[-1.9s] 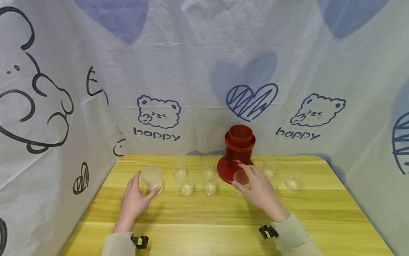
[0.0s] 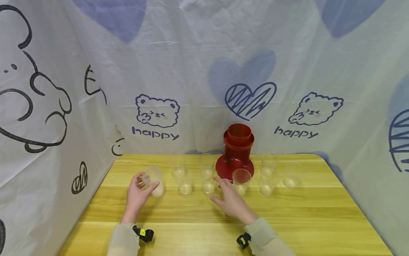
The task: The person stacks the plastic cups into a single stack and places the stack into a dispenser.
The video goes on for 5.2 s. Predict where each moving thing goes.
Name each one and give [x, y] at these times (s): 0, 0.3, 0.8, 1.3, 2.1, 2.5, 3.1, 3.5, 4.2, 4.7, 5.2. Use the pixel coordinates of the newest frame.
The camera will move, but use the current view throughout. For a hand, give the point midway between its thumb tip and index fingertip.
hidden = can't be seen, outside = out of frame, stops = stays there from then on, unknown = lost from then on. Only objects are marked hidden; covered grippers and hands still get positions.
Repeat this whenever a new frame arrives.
stack of clear plastic cups: [153, 181] [157, 184] [166, 192] [172, 195] [172, 195] [177, 195] [190, 196] [195, 197] [198, 198] stops
clear plastic cup: [208, 181] [208, 181] [208, 181] [209, 181] [211, 181] [212, 179] [211, 175] [207, 171] [201, 177] [200, 184] [199, 192]
left hand: [153, 174] [157, 179] [166, 186] [172, 189] [173, 189] [177, 188] [189, 190] [194, 190] stops
right hand: [210, 184] [211, 183] [211, 181] [211, 181] [211, 180] [213, 172] [212, 165] [209, 164] [204, 170] [202, 177] [201, 182]

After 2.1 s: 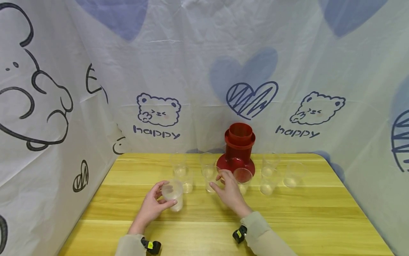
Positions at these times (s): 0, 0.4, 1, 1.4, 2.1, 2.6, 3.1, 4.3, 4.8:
stack of clear plastic cups: [173, 194] [178, 194] [191, 195] [196, 196] [199, 197] [199, 197] [199, 198] [201, 197] [204, 196]
clear plastic cup: [212, 180] [213, 178] [212, 174] [208, 170] [203, 176] [201, 184] [200, 191] [201, 192] hidden
left hand: [174, 188] [177, 187] [190, 189] [195, 189] [198, 189] [197, 189] [197, 190] [199, 190] [202, 191]
right hand: [212, 179] [214, 172] [213, 164] [211, 164] [205, 169] [203, 176] [202, 181] [216, 182] [235, 172]

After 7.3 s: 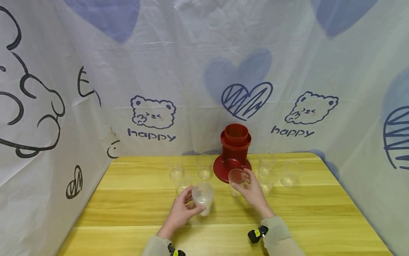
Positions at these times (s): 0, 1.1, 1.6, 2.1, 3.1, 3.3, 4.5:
clear plastic cup: [237, 182] [235, 182] [231, 176] [225, 172] [212, 178] [210, 179] [206, 192]
right hand: [235, 173] [234, 173] [231, 169] [227, 166] [215, 171] [214, 172] [210, 183]

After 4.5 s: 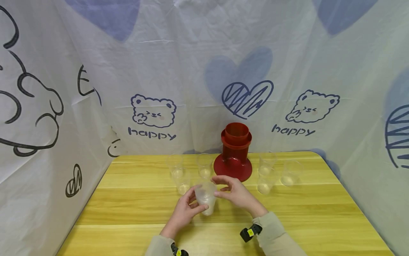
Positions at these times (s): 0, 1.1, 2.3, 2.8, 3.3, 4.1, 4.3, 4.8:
right hand: [211, 182] [211, 185] [219, 183] [237, 176] [259, 169] [265, 169] stops

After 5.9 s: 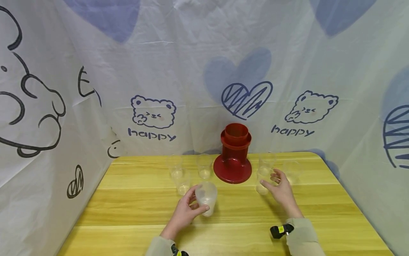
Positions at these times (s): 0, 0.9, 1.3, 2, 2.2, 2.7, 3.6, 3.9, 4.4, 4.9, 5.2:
clear plastic cup: [265, 181] [254, 179] [244, 178] [222, 176] [216, 175] [207, 180] [206, 191] stops
right hand: [263, 172] [253, 169] [245, 169] [222, 169] [217, 169] [209, 174] [207, 183] [207, 185] [207, 186] [211, 185] [221, 183]

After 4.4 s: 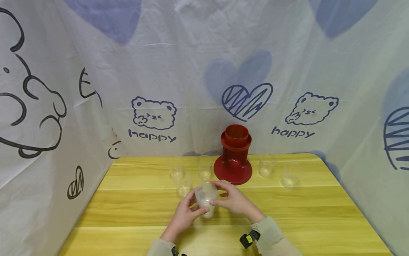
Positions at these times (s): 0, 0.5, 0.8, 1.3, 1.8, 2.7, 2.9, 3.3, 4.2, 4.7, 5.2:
clear plastic cup: [290, 175] [290, 175] [290, 175] [290, 175] [290, 175] [290, 175] [290, 175] [290, 175] [290, 176] [287, 178] [280, 181]
right hand: [208, 187] [211, 186] [221, 184] [245, 177] [267, 167] [285, 165] [285, 166] [287, 166] [288, 166] [288, 168] [282, 170]

